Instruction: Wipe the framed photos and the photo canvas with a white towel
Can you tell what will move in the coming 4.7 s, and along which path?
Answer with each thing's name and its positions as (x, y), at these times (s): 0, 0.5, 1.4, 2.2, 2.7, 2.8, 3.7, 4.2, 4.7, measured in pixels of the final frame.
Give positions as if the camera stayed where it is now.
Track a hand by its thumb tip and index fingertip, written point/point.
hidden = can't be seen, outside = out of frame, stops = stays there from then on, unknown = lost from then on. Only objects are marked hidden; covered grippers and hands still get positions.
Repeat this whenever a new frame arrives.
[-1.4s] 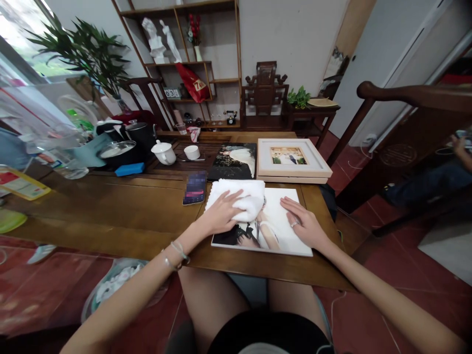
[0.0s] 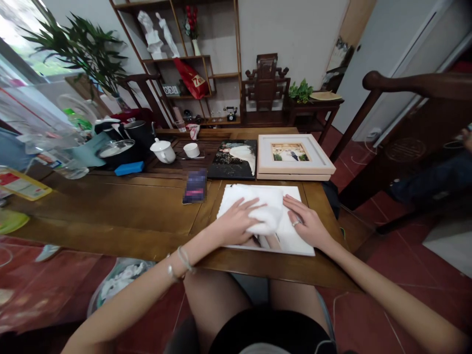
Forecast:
white towel: (252, 208) (266, 244) (269, 246) (233, 221) (236, 193) (237, 197) (286, 188) (241, 186) (250, 213)
left hand: (251, 232)/(263, 225) (279, 275)/(283, 265) (288, 277)/(287, 262) (230, 246)/(246, 242) (234, 209)/(246, 204) (235, 212)/(247, 207) (301, 193)/(300, 190) (244, 198)/(252, 193) (248, 239)/(261, 231)

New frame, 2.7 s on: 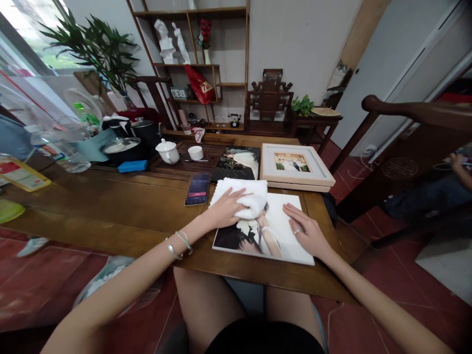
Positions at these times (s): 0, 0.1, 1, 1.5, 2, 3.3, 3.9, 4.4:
white towel: (240, 199) (240, 202) (289, 197) (245, 192) (253, 219) (248, 243) (239, 196) (246, 230)
left hand: (237, 214)/(248, 210) (237, 217)/(249, 213) (303, 202)/(302, 199) (247, 204)/(255, 200) (249, 245)/(263, 237) (248, 269)/(258, 262) (242, 212)/(253, 203) (244, 258)/(259, 249)

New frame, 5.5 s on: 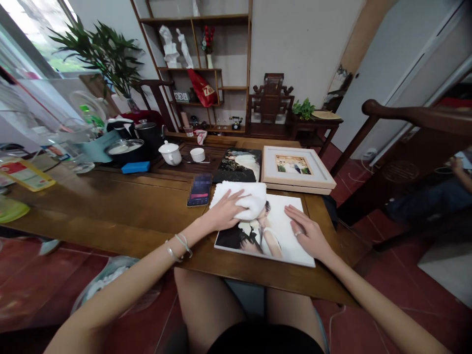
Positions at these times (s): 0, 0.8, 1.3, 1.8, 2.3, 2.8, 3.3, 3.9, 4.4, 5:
white towel: (240, 201) (241, 202) (242, 243) (248, 212) (257, 210) (263, 239) (265, 213) (271, 251) (257, 213) (279, 197)
left hand: (237, 216)/(249, 211) (247, 222)/(253, 214) (236, 279)/(245, 271) (254, 234)/(258, 226) (262, 230)/(267, 223) (275, 267)/(275, 257) (274, 233)/(277, 225) (299, 271)/(294, 248) (276, 231)/(275, 227) (297, 202)/(293, 204)

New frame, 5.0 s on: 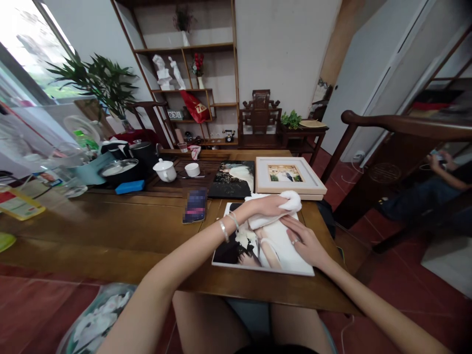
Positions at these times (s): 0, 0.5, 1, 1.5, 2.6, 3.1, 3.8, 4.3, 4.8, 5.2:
white towel: (273, 206) (253, 209) (241, 237) (239, 219) (250, 263) (238, 212) (239, 221) (241, 252) (240, 212) (247, 263)
left hand: (291, 210)/(287, 212) (256, 221)/(263, 221) (239, 268)/(256, 254) (236, 241)/(249, 236) (242, 296)/(256, 286) (241, 231)/(250, 223) (254, 246)/(250, 233) (257, 296)/(247, 279) (253, 232)/(252, 222) (260, 304)/(251, 286)

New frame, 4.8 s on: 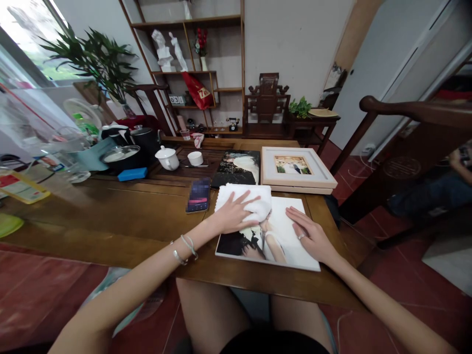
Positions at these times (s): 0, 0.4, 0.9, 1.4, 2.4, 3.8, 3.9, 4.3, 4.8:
white towel: (244, 204) (251, 255) (248, 202) (259, 251) (265, 246) (250, 215) (253, 233) (262, 213) (288, 204)
left hand: (258, 225)/(256, 214) (264, 297)/(255, 277) (262, 223)/(262, 213) (273, 297)/(267, 278) (295, 291)/(283, 273) (249, 238)/(267, 232) (251, 259)/(273, 254) (271, 209)/(268, 213) (296, 213)/(298, 211)

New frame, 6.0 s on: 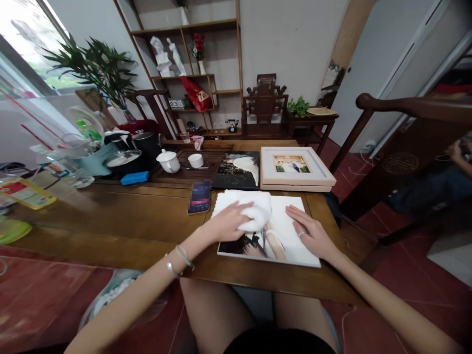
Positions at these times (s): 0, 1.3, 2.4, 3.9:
white towel: (243, 209) (246, 237) (257, 255) (259, 241)
left hand: (242, 230)/(250, 228) (248, 270)/(247, 266) (257, 291)/(260, 276) (268, 274)/(268, 261)

